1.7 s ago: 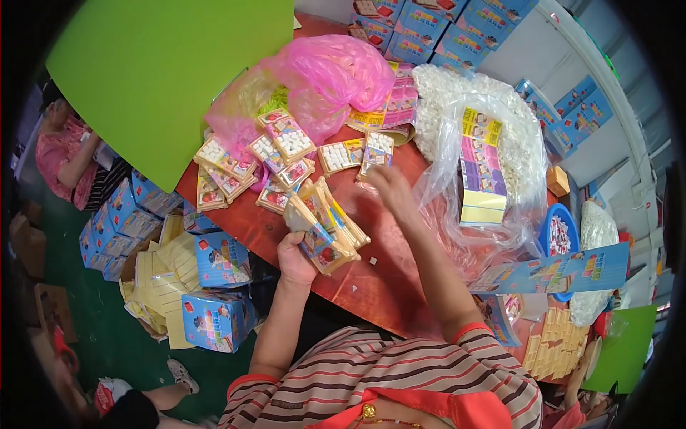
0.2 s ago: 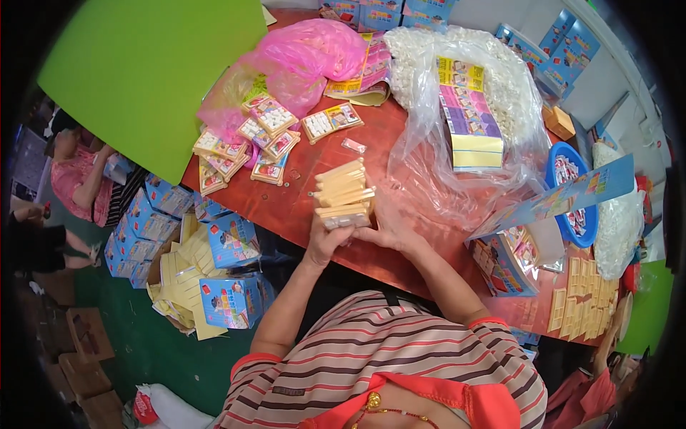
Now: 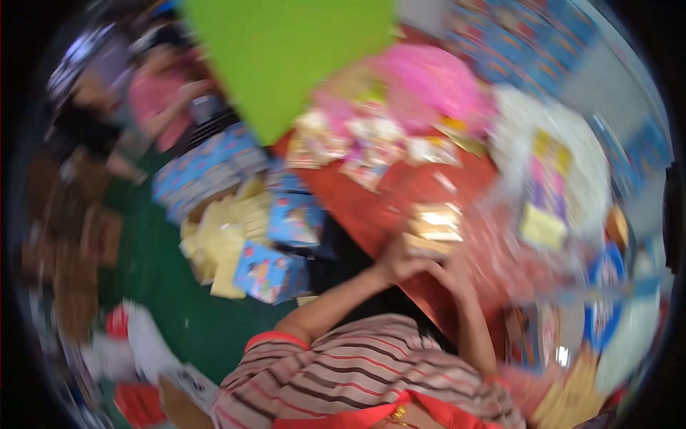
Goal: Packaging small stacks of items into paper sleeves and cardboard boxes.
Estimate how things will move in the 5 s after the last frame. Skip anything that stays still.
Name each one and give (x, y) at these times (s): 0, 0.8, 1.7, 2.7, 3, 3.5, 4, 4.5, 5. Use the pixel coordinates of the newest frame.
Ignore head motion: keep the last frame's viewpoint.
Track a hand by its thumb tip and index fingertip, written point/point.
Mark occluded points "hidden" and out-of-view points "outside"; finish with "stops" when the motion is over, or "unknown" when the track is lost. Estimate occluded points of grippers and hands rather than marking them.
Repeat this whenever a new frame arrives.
stack of tan candy trays: (433, 231) (454, 240) (489, 292) (560, 332) (551, 318) (547, 321) (545, 310) (547, 311) hidden
blue cardboard display box with open lid: (534, 330) (534, 330) (534, 330) (547, 338) (559, 333) (560, 340) (564, 339) (574, 332) (553, 309)
left hand: (434, 263)/(441, 241) (445, 263)/(437, 210) (475, 284)/(499, 278) (550, 306)/(551, 291) (553, 310)/(552, 302) (539, 320)/(555, 292) (538, 320)/(550, 290) (537, 315)/(545, 288) (498, 273)/(513, 237)
right hand: (421, 262)/(425, 236) (458, 263)/(459, 223) (502, 313)/(491, 276) (563, 327)/(561, 318) (555, 313)/(549, 309) (551, 308)/(539, 306) (557, 306)/(534, 325) (564, 318)/(562, 323) (559, 320)/(564, 311)

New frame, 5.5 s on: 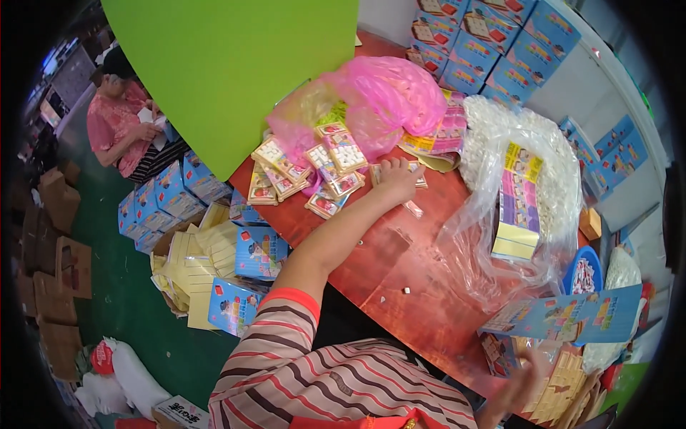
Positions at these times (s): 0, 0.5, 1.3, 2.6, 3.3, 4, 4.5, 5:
candy tray with yellow label: (399, 174) (397, 207) (321, 218) (320, 227) (334, 229) (348, 231) stops
candy tray with purple label: (323, 163) (323, 163) (323, 163) (338, 199) (395, 231) (389, 266) stops
candy tray with pink label: (342, 148) (342, 148) (332, 144) hidden hidden (418, 267) stops
left hand: (409, 184)/(421, 164) (392, 233)/(383, 195) (319, 221)/(319, 207) (324, 232)/(320, 214) (365, 234)/(363, 213) (375, 253)/(385, 240) (375, 255)/(380, 238) (373, 261)/(376, 243)
right hand: (520, 362)/(529, 347) (402, 214)/(402, 198) (336, 168)/(344, 138) (352, 201)/(338, 179) (418, 233)/(396, 222) (408, 269)/(395, 255) (408, 278)/(406, 261) (395, 297)/(397, 291)

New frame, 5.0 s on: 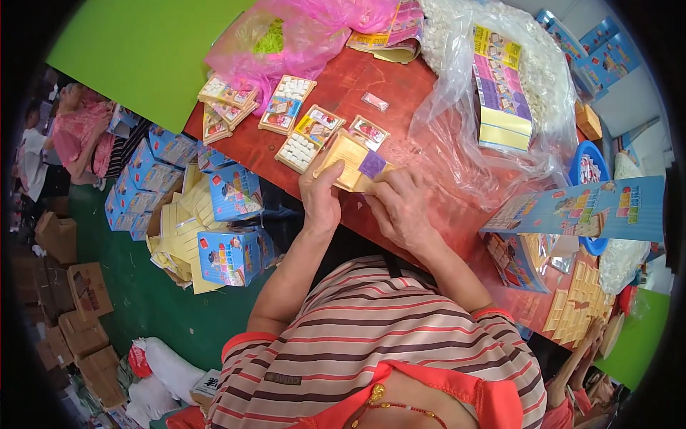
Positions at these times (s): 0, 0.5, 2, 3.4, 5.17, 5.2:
candy tray with purple label: (359, 164) (359, 175) (359, 181) (382, 195) (418, 148) (419, 148)
left hand: (337, 162)/(339, 143) (347, 182)/(355, 151) (357, 192)/(356, 168) (378, 206)/(384, 193) (379, 183)/(370, 148) (379, 183)/(371, 147)
right hand: (372, 199)/(371, 192) (375, 188)/(377, 181) (369, 191)/(379, 181) (384, 201)/(386, 185) (433, 169)/(435, 147) (433, 169)/(435, 147)

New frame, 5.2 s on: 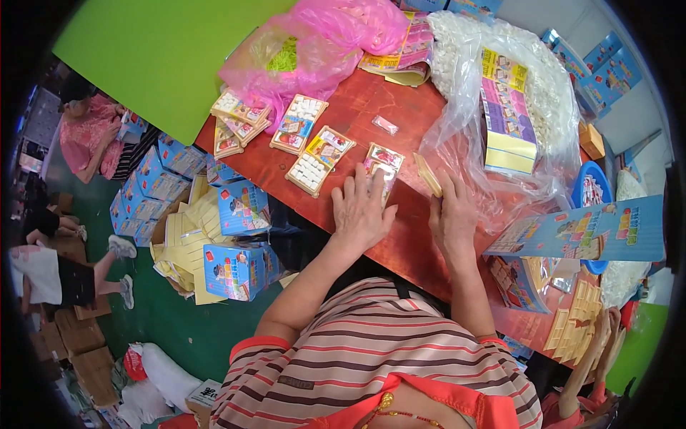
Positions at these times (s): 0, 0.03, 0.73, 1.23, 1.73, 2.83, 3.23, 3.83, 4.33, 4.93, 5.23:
candy tray with yellow label: (320, 161) (320, 161) (320, 161) (320, 161) (330, 157) (343, 160) (348, 189) hidden hidden hidden hidden
candy tray with purple label: (428, 175) (428, 174) (416, 184) (443, 203) (443, 203) (443, 203) (443, 203) (443, 203) (426, 218) (387, 215) (350, 204)
candy tray with pink label: (381, 172) (381, 171) (360, 171) (407, 196) (405, 203) (371, 163) (381, 184) (361, 203) (364, 214) hidden hidden
stack of tan candy trays: hidden hidden hidden hidden hidden hidden hidden (359, 203) (363, 213) (374, 208) (365, 207)
left hand: (386, 206)/(379, 171) (387, 205)/(380, 170) (331, 179)/(361, 165) (376, 203)/(364, 168) (345, 182)/(342, 150) (333, 163)/(329, 144) (346, 181)/(348, 163) (353, 202)/(351, 179) (355, 216)/(355, 188) (362, 204)/(367, 186) (360, 209)/(359, 182)
right hand: (440, 193)/(442, 172) (440, 193)/(442, 171) (413, 202)/(418, 172) (402, 197)/(399, 175) (400, 207)/(396, 186) (365, 168)/(358, 150) (378, 186)/(374, 166) (387, 203)/(399, 161) (421, 223)/(434, 195) (384, 207)/(389, 186) (371, 205)/(382, 169)

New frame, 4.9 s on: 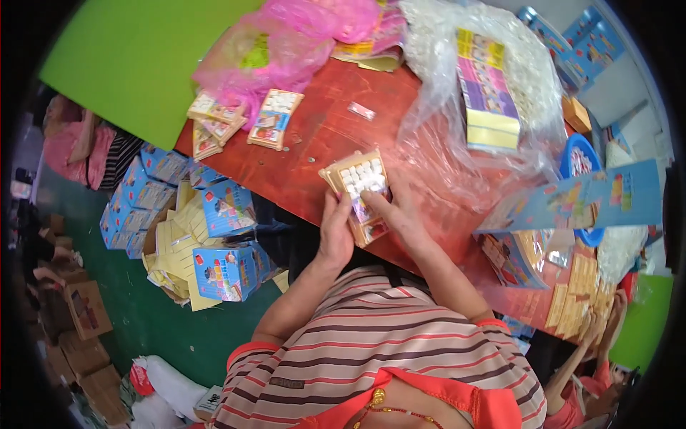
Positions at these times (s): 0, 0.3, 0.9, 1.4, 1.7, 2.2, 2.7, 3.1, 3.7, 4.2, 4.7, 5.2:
candy tray with purple label: (364, 198) (325, 190) (220, 148) (234, 143) (236, 155) hidden hidden hidden hidden hidden hidden hidden
candy tray with blue label: (274, 118) (274, 118) (272, 112) (271, 102) (320, 109) (328, 165) (340, 184) hidden hidden hidden hidden hidden
candy tray with yellow label: (215, 108) (215, 108) (215, 108) (215, 108) (215, 108) (215, 108) (215, 108) (215, 108) (215, 108) (215, 110) (248, 88) (352, 127)
stack of tan candy trays: (357, 196) (348, 195) (256, 161) (272, 159) (271, 169) (318, 172) (330, 179) (348, 179) (337, 185) (281, 179) (286, 181) (289, 175)
left hand: (344, 192)/(348, 174) (342, 197)/(340, 171) (250, 170)/(246, 148) (263, 165)/(263, 143) (269, 172)/(263, 150) (313, 178)/(308, 154) (332, 205)/(318, 160) (346, 219)/(340, 176) (340, 217)/(327, 177) (282, 206)/(279, 168) (288, 210)/(287, 170) (288, 192)/(288, 164)
right hand: (367, 194)/(370, 173) (353, 193)/(362, 156) (290, 113)/(289, 119) (279, 108)/(281, 110) (335, 111)/(328, 106) (346, 167)/(347, 146) (342, 201)/(356, 152) (351, 218)/(354, 160) (341, 222)/(334, 175) (240, 119)/(236, 101) (260, 88)/(255, 76) (366, 136)/(361, 117)

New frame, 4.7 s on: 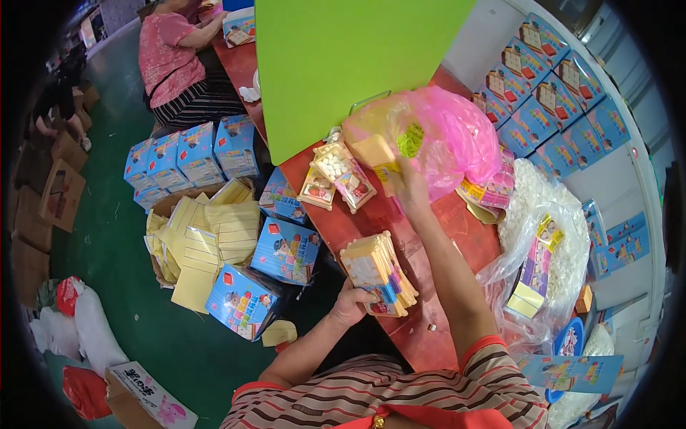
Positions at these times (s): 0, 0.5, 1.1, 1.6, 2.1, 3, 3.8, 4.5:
candy tray with yellow label: (381, 163) (455, 265) (429, 321) (446, 337) (456, 350) (460, 356) hidden hidden
stack of tan candy trays: (378, 275) (383, 271) (426, 322) (442, 337) (457, 340) (460, 341) (442, 323) (523, 428)
left hand: (369, 301)/(382, 264) (379, 287)/(385, 259) (417, 319)/(428, 308) (433, 349)/(440, 325) (436, 370)/(451, 341) (443, 363)/(462, 318) (431, 343)/(443, 323) outside/(530, 406)
right hand: (393, 174)/(394, 159) (461, 277)/(464, 260) (447, 333)/(451, 321) (461, 351)/(462, 318) (463, 368)/(480, 321) (437, 357)/(464, 326) (425, 347)/(460, 317) outside/(532, 423)

